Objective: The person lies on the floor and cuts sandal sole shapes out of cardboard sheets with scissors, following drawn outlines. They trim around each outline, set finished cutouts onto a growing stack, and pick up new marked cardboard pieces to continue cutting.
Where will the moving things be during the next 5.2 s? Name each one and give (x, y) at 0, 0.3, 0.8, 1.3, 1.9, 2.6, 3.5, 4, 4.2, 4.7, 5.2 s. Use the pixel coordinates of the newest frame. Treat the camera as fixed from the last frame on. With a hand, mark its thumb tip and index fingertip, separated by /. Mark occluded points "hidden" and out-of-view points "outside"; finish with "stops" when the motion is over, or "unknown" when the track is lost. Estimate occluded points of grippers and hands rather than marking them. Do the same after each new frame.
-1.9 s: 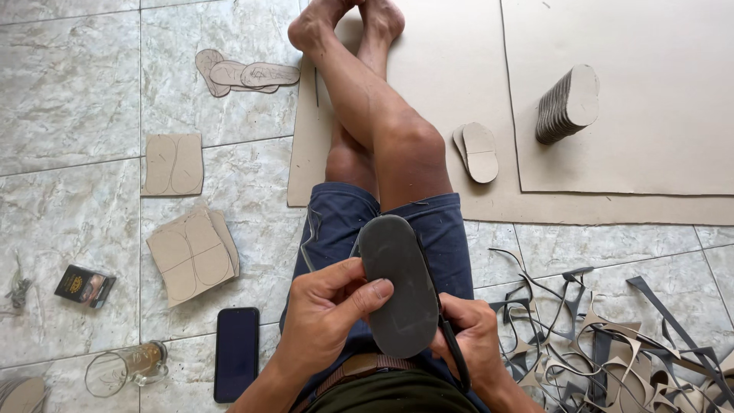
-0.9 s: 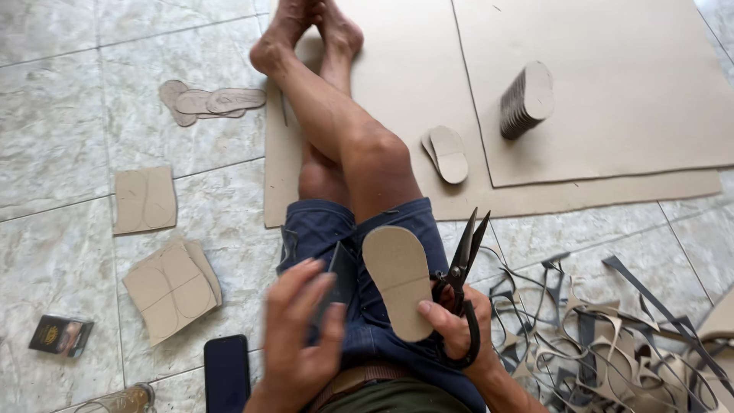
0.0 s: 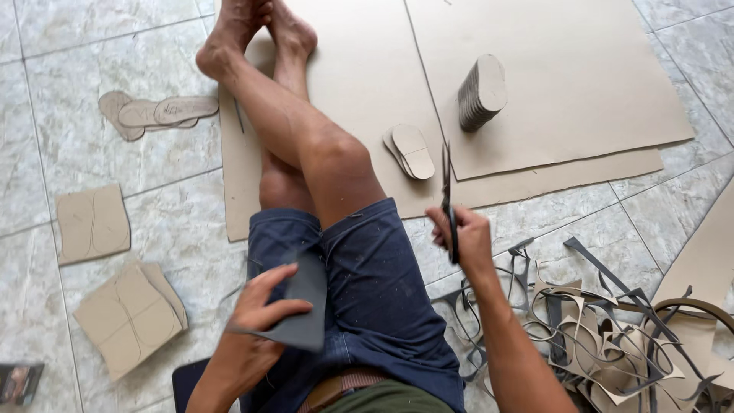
black scissors: (450, 212) (404, 261) (385, 334) (383, 342) (383, 341) (367, 334) (358, 327) (361, 330) (361, 329) (363, 328) (360, 336)
cardboard sole piece with dark backing: (292, 307) (292, 286) (319, 329) (329, 350) (326, 369) (307, 384) (263, 339) (258, 343) (256, 339) (254, 327) (247, 318)
left hand: (293, 330)/(305, 304) (266, 279)/(271, 270) (292, 299)/(305, 288) (305, 314)/(319, 310) (307, 322)/(324, 318) (311, 336)/(330, 332) (302, 322)/(312, 319) (300, 322)/(307, 320) (295, 319)/(302, 317) (292, 320)/(299, 322) (292, 326)/(293, 338)
right hand: (429, 209)/(432, 219) (397, 277)/(388, 280) (347, 346)/(333, 313) (350, 370)/(352, 343) (366, 361)/(356, 344) (362, 368)/(345, 341) (345, 356)/(333, 333) (360, 358)/(348, 340) (360, 363)/(342, 335) (358, 365)/(344, 340) (368, 373)/(342, 340)

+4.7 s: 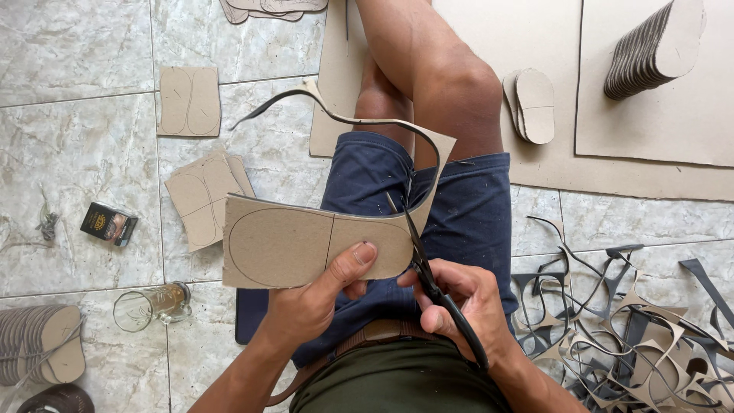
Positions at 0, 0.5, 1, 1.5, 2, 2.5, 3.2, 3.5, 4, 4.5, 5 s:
black scissors: (429, 281) (427, 289) (426, 302) (427, 299) (443, 307) (451, 309) (440, 306) (439, 307) (434, 300) (436, 304) (436, 290)
cardboard sole piece with dark backing: (325, 245) (322, 235) (321, 225) (346, 230) (370, 253) (388, 277) (389, 291) (393, 309) (378, 319) (369, 332) (338, 270)
left hand: (364, 251)/(367, 254) (364, 258)/(360, 268) (356, 262)/(351, 260) (352, 243)/(363, 255) (378, 265)/(388, 276) (381, 267)/(397, 271) (374, 264)/(390, 252) (377, 275)/(395, 262) (376, 275)/(395, 266) (377, 291)/(397, 290) (404, 292)/(400, 269)
right hand: (420, 317)/(401, 283) (433, 330)/(402, 284) (427, 347)/(411, 311) (424, 338)/(400, 286) (414, 317)/(412, 290) (423, 321)/(421, 307) (411, 315)/(415, 305) (416, 316)/(410, 301) (411, 318)/(408, 309) (415, 327)/(416, 307) (420, 325)/(411, 289)

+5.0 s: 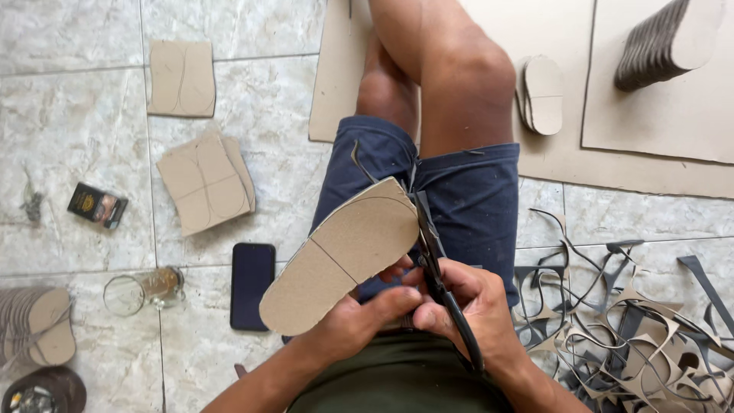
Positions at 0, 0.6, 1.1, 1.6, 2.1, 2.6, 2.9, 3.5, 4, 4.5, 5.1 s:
black scissors: (437, 281) (433, 290) (432, 287) (429, 294) (436, 309) (437, 310) (458, 290) (431, 292) (430, 292) (444, 284) (659, 125)
cardboard sole piece with dark backing: (338, 259) (324, 265) (327, 263) (322, 259) (316, 253) (315, 253) (332, 264) (379, 243) (347, 198) (369, 222) (655, 80)
left hand: (406, 284)/(401, 260) (366, 263)/(373, 257) (365, 264)/(372, 258) (362, 270)/(368, 265) (352, 275)/(351, 270) (343, 281)/(347, 274) (363, 283)/(368, 267) (360, 240)/(363, 180) (344, 234)/(364, 244) (366, 255)/(386, 256) (363, 229)/(360, 198)
right hand: (421, 317)/(411, 279) (424, 329)/(408, 295) (442, 327)/(407, 283) (433, 342)/(420, 309) (429, 355)/(435, 327) (419, 336)/(443, 327) (446, 325)/(440, 307) (437, 319)/(417, 317) (426, 323)/(409, 302) (418, 297)/(428, 286) (627, 121)/(618, 136)

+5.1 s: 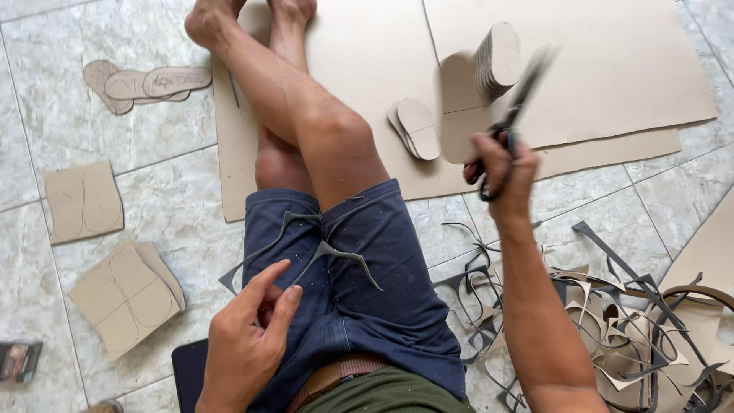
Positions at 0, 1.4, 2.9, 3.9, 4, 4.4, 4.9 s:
black scissors: (505, 132) (457, 213) (354, 321) (374, 324) (375, 324) (376, 317) (385, 319)
cardboard sole piece with dark backing: (464, 109) (397, 133) stops
cardboard sheet with drawn sole outlines: (123, 299) (123, 299) (250, 229) (292, 269) (294, 269) (307, 294) (308, 306)
left hand: (295, 293)/(286, 265) (189, 281)/(156, 268) (282, 294)/(304, 310) (295, 310)/(314, 325) (296, 311)/(317, 330) (288, 310)/(305, 320) (281, 298)/(303, 307)
right hand: (482, 135)/(482, 147) (435, 229)/(441, 207) (345, 355)/(324, 307) (347, 338)/(351, 323) (350, 341)/(355, 327) (373, 345)/(374, 346) (357, 344)/(359, 320)

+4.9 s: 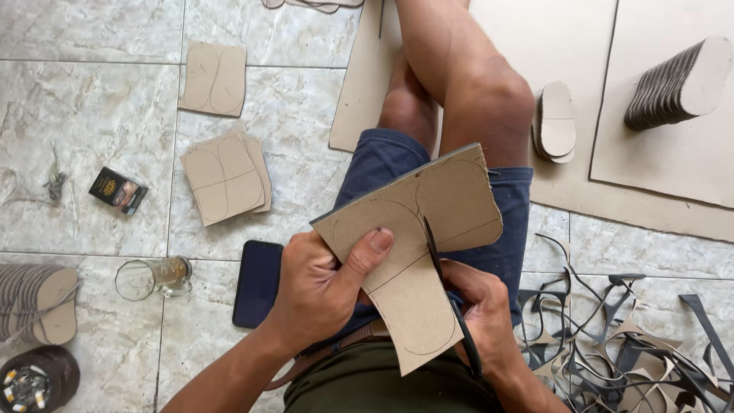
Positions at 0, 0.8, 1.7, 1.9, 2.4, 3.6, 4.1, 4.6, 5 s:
black scissors: (450, 298) (441, 293) (438, 295) (439, 298) (450, 297) (440, 300) (437, 292) (439, 297) (432, 305)
cardboard sheet with drawn sole outlines: (404, 255) (397, 283) (376, 315) (364, 314) (351, 273) (327, 273) (330, 249) (339, 225) (350, 229)
left hand: (384, 236)/(392, 252) (389, 254)/(401, 262) (388, 273)/(400, 281) (388, 273)/(401, 282) (390, 229)/(391, 224) (380, 272)/(389, 272) (377, 266)/(379, 264) (349, 246)/(358, 242) (358, 244)/(369, 244)
right hand: (416, 308)/(421, 287) (424, 304)/(422, 292) (423, 318)/(424, 297) (420, 322)/(421, 304) (427, 324)/(425, 303) (435, 341)/(422, 310) (440, 338)/(420, 304) (433, 334)/(414, 293) (430, 352)/(417, 317)

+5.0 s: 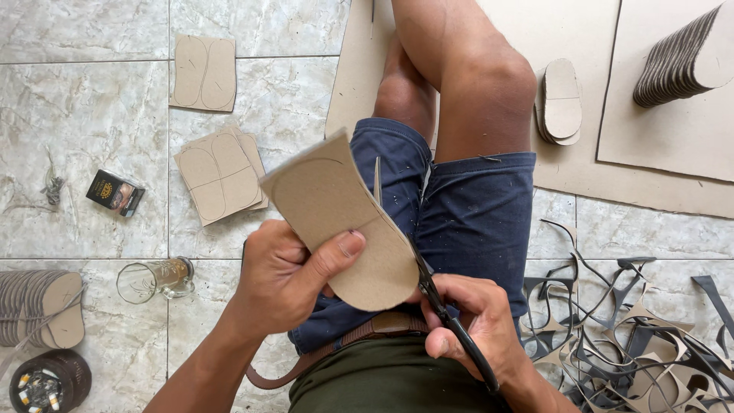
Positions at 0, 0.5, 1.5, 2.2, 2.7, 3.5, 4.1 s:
black scissors: (435, 298) (441, 308) (458, 312) (453, 309) (446, 306) (443, 302) (449, 293)
cardboard sheet with drawn sole outlines: (346, 226) (362, 236) (406, 290) (413, 303) (409, 316) (376, 326) (350, 267)
left hand: (355, 242)/(367, 240) (367, 249)/(371, 264) (391, 265)/(412, 257) (393, 266)/(409, 252) (395, 272)/(412, 265) (396, 275)/(413, 280) (414, 274)/(402, 241)
right hand: (432, 348)/(420, 310) (417, 338)/(428, 321) (419, 332)/(434, 312) (419, 334)/(427, 302) (432, 322)/(428, 299) stops

